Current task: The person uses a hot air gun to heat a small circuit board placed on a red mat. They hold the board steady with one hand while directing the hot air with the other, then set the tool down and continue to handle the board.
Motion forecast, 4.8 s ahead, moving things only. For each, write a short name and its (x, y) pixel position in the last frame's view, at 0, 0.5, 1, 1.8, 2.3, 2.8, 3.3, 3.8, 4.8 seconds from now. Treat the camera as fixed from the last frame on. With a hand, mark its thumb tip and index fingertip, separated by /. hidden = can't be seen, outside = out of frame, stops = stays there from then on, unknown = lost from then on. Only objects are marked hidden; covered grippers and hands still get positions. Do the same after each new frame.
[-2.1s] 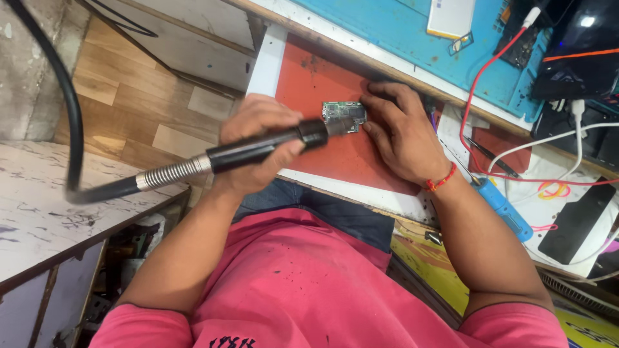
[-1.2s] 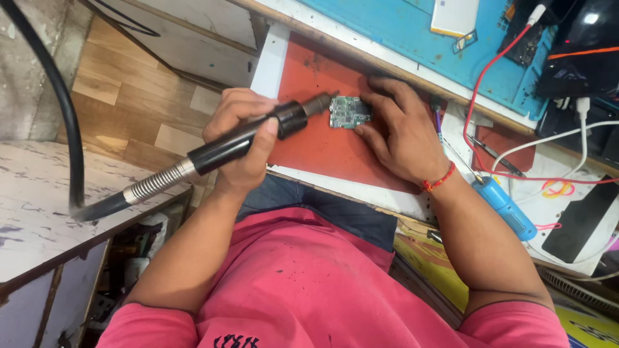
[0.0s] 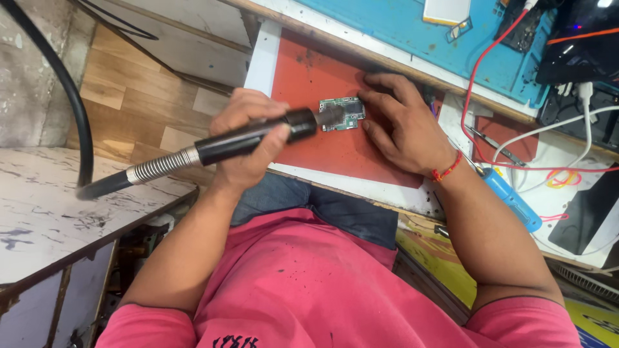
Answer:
black hot air gun: (250, 139) (249, 137) (247, 134) (256, 151) (226, 148) (233, 145) (238, 144) (246, 141) (238, 131)
small green circuit board: (341, 113) (343, 112) (346, 111) (349, 102) (347, 113) (349, 115) (342, 109) (340, 116) (341, 117)
left hand: (287, 133)/(282, 116) (292, 131)/(285, 116) (288, 127)/(281, 111) (290, 138)/(283, 124) (264, 130)/(260, 119) (270, 134)/(267, 124) (276, 136)/(269, 120) (282, 129)/(277, 111) (276, 125)/(274, 116)

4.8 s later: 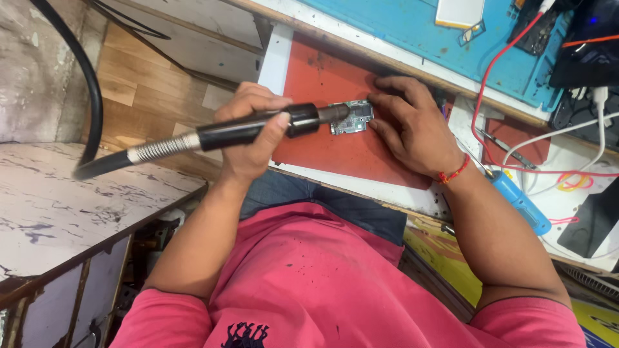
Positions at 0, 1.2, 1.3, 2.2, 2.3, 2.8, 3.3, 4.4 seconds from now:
black hot air gun: (251, 129) (263, 133) (266, 139) (267, 143) (263, 139) (255, 140) (256, 143) (250, 128)
left hand: (289, 123)/(287, 114) (304, 130)/(297, 114) (299, 123)/(292, 110) (305, 136)/(300, 122) (299, 124)/(294, 112) (291, 131)/(289, 121) (290, 122)/(282, 114) (279, 113)/(280, 104)
right hand: (374, 127)/(372, 98) (377, 128)/(373, 99) (376, 126)/(374, 98) (380, 125)/(376, 101) (381, 122)/(375, 99) (371, 136)/(368, 93) (367, 133)/(371, 99) (380, 124)/(391, 120)

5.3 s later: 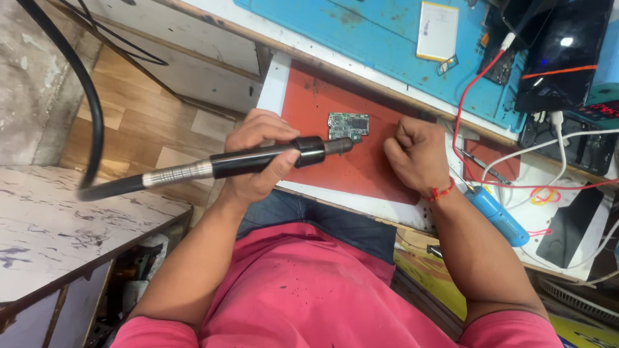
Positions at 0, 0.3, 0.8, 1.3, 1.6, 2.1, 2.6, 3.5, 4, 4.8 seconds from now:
black hot air gun: (261, 159) (267, 158) (254, 165) (260, 158) (263, 158) (262, 157) (266, 158) (257, 155) (257, 161) (258, 145)
right hand: (393, 138)/(410, 147) (373, 135)/(372, 114) (369, 137)/(365, 112) (364, 144)/(361, 118) (363, 144)/(361, 119) (363, 143)/(360, 116) (363, 141)/(361, 117) (368, 137)/(366, 115) (368, 134)/(366, 113) (365, 139)/(363, 118)

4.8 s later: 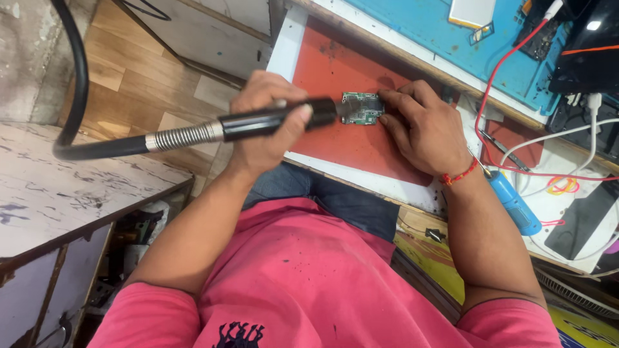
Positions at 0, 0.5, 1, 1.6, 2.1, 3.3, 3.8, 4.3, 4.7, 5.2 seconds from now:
black hot air gun: (271, 121) (275, 127) (273, 123) (280, 133) (272, 134) (266, 124) (263, 128) (269, 127) (272, 138) (267, 140)
small green circuit board: (363, 108) (363, 114) (360, 117) (359, 113) (355, 117) (356, 121) (362, 115) (359, 115) (361, 112) (367, 110)
left hand: (309, 112)/(301, 101) (314, 126)/(304, 109) (313, 120)/(305, 103) (315, 124)/(306, 106) (310, 129)/(306, 116) (298, 115)/(296, 101) (298, 115)/(294, 107) (306, 123)/(298, 108) (305, 123)/(299, 111) (300, 118)/(293, 104)
right hand: (384, 122)/(384, 100) (382, 122)/(382, 98) (383, 122)/(383, 99) (382, 123)/(382, 102) (382, 134)/(381, 113) (378, 129)/(378, 106) (382, 123)/(383, 100) (378, 128)/(379, 102) (382, 120)/(382, 97) (386, 115)/(386, 90)

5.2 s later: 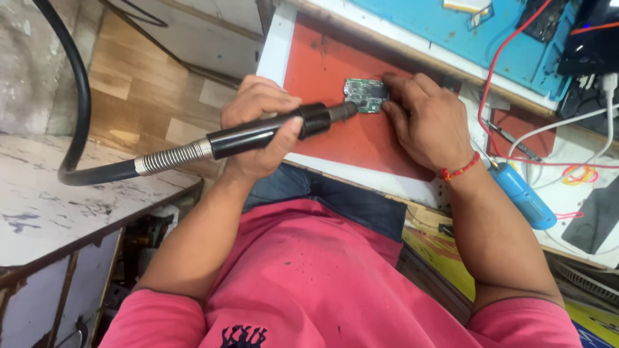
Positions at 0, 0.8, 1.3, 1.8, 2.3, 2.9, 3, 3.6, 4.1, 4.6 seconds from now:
black hot air gun: (263, 133) (267, 122) (269, 125) (264, 129) (281, 138) (269, 120) (271, 128) (261, 119) (271, 129) (268, 125)
small green circuit board: (367, 96) (366, 102) (358, 107) (358, 110) (357, 109) (357, 107) (358, 101) (363, 105) (358, 108) (360, 103)
left hand: (295, 108)/(288, 95) (302, 112)/(295, 98) (308, 115)/(297, 98) (299, 116)/(293, 103) (317, 129)/(306, 106) (306, 113)/(296, 96) (308, 121)/(298, 102) (298, 112)/(299, 91) (313, 122)/(311, 101) (307, 117)/(303, 97)
right hand: (386, 100)/(386, 73) (386, 113)/(382, 86) (382, 117)/(379, 88) (386, 120)/(382, 97) (386, 116)/(380, 90) (382, 113)/(381, 88) (383, 110)/(383, 86) (386, 112)/(385, 86) (383, 116)/(380, 90) (386, 111)/(383, 87)

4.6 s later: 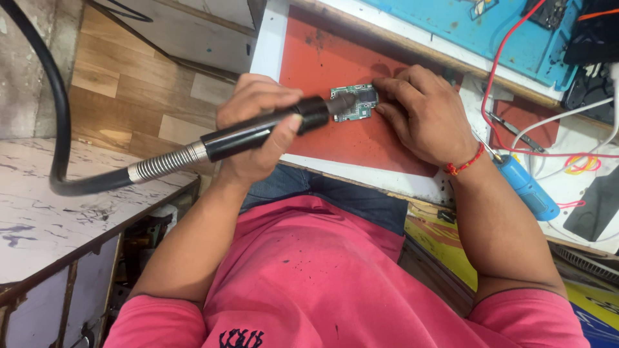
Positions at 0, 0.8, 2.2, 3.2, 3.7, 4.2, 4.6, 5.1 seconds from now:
black hot air gun: (259, 131) (265, 138) (241, 136) (253, 145) (243, 141) (250, 134) (259, 141) (259, 141)
left hand: (300, 121)/(294, 101) (307, 132)/(304, 108) (282, 126)/(276, 107) (289, 127)/(281, 110) (279, 117)/(269, 104) (288, 120)/(279, 103) (299, 128)/(289, 109) (296, 125)/(287, 108)

